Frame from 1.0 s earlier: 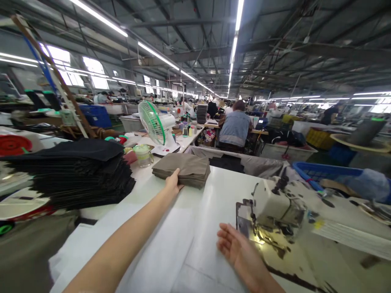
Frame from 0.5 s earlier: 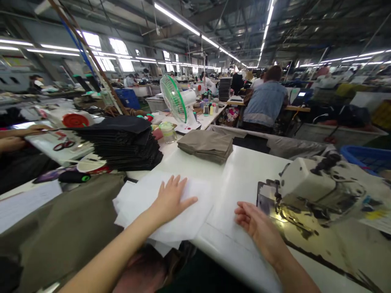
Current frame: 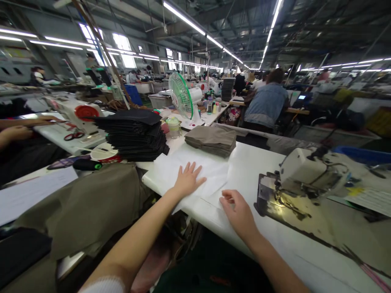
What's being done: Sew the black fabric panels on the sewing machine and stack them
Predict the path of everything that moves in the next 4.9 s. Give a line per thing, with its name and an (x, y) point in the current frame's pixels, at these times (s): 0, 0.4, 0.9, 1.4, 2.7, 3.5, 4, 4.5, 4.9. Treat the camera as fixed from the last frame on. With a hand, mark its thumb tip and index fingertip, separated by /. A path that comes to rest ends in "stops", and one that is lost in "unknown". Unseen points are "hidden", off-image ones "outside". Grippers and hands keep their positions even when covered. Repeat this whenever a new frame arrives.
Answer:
stack of white fabric sheets: (186, 176) (178, 169) stops
white fabric piece: hidden hidden (186, 168) (182, 173) (261, 249) (253, 216) (251, 214) (255, 217) (246, 211)
left hand: (205, 180)/(201, 168) (187, 171)/(184, 159) (192, 185)/(194, 183) (184, 170)/(180, 178) (241, 242)/(245, 252) (228, 198)/(226, 203) (230, 197)/(226, 203) (235, 204)/(241, 207) (227, 197)/(229, 196)
right hand: (223, 198)/(222, 196) (227, 204)/(226, 199) (230, 215)/(228, 210) (232, 218)/(229, 217) (282, 266)/(276, 245) (281, 224)/(279, 217) (276, 219)/(275, 217) (280, 222)/(269, 217) (264, 265)/(266, 230)

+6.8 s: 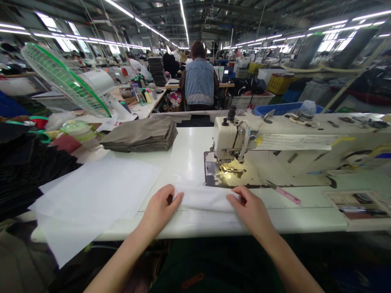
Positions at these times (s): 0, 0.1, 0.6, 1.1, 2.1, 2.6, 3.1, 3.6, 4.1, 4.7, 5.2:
white fabric piece: (205, 199) (205, 199) (205, 197) (205, 197) (201, 209) (206, 215) (217, 205) (217, 203) (217, 192) (214, 172) (210, 151)
left hand: (181, 193)/(171, 203) (181, 194)/(171, 203) (181, 189)/(176, 196) (181, 189)/(178, 196) (199, 212)/(213, 199) (217, 203)/(221, 184) (225, 192)/(225, 176) (225, 189)/(224, 174) (220, 213)/(228, 202) (219, 199)/(225, 191) (215, 173)/(219, 172)
right hand: (229, 194)/(232, 197) (228, 195)/(231, 198) (229, 192)/(230, 194) (229, 192)/(229, 194) (231, 194)/(225, 188) (222, 197)/(216, 188) (226, 185)/(220, 179) (226, 184)/(219, 178) (232, 207)/(224, 197) (225, 186)/(222, 184) (226, 181)/(222, 177)

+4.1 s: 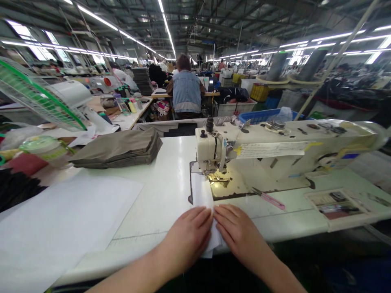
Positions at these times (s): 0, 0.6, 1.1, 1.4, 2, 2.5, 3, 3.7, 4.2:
white fabric piece: (203, 207) (200, 185) (196, 162) (194, 159) (192, 157) (191, 160) (202, 204) (202, 202) (201, 205)
left hand: (208, 231)/(215, 217) (205, 214)/(211, 205) (201, 186)/(206, 184) (201, 181)/(206, 178) (202, 181)/(206, 178) (203, 178)/(202, 180) (217, 233)/(219, 219) (187, 186)/(186, 186) (182, 183)/(183, 183)
right hand: (219, 223)/(210, 212) (212, 199)/(209, 197) (213, 193)/(209, 189) (215, 204)/(210, 195) (216, 205)/(210, 197) (216, 204)/(209, 197) (211, 207)/(210, 201) (217, 189)/(218, 193) (221, 202)/(210, 202)

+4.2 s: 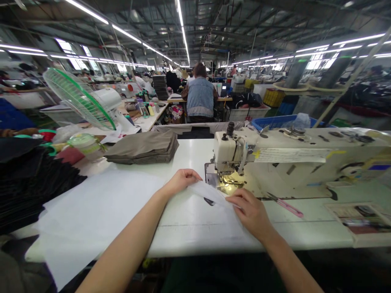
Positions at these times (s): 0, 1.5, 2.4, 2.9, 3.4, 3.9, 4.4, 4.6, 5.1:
white fabric piece: (217, 203) (215, 197) (219, 195) (218, 193) (221, 196) (220, 197) (220, 197) (218, 197) (219, 192)
left hand: (199, 181)/(200, 181) (197, 175)/(191, 176) (201, 176)/(198, 175) (200, 176)/(198, 174) (205, 183)/(204, 184) (205, 181)/(203, 184) (203, 181)/(202, 184) (202, 178)/(201, 180) (202, 176)/(200, 177)
right hand: (236, 202)/(227, 201) (232, 209)/(223, 212) (239, 187)/(237, 192) (240, 187)/(237, 192) (240, 187)/(239, 194) (240, 187)/(240, 195) (240, 189)/(239, 196) (239, 192)/(238, 198) (238, 189)/(235, 192)

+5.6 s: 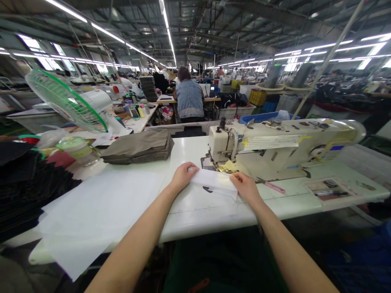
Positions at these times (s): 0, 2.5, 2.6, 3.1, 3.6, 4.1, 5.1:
pink glasses case: hidden (140, 258) (154, 275) (198, 267) (221, 227) (224, 239) (226, 224)
left hand: (197, 169)/(197, 170) (145, 252)/(145, 250) (151, 261)/(153, 260) (185, 232)/(196, 236) (226, 247)/(215, 207) (211, 221)/(230, 227) (218, 214)/(222, 204)
right hand: (231, 176)/(229, 178) (238, 184)/(234, 180) (230, 201)/(225, 196) (210, 283)/(203, 243) (226, 239)/(224, 217) (236, 247)/(227, 224) (239, 219)/(231, 206)

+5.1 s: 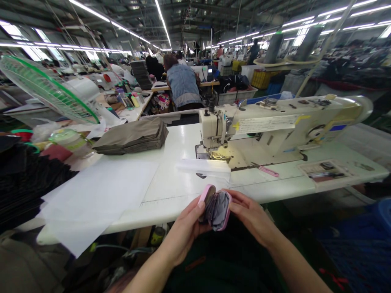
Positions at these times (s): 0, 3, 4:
eyeglasses: hidden (227, 218) (241, 222)
left hand: (206, 199)/(213, 190) (161, 220)/(159, 220) (217, 216)/(220, 218)
right hand: (228, 203)/(222, 191) (236, 204)/(237, 204) (265, 214)/(274, 220)

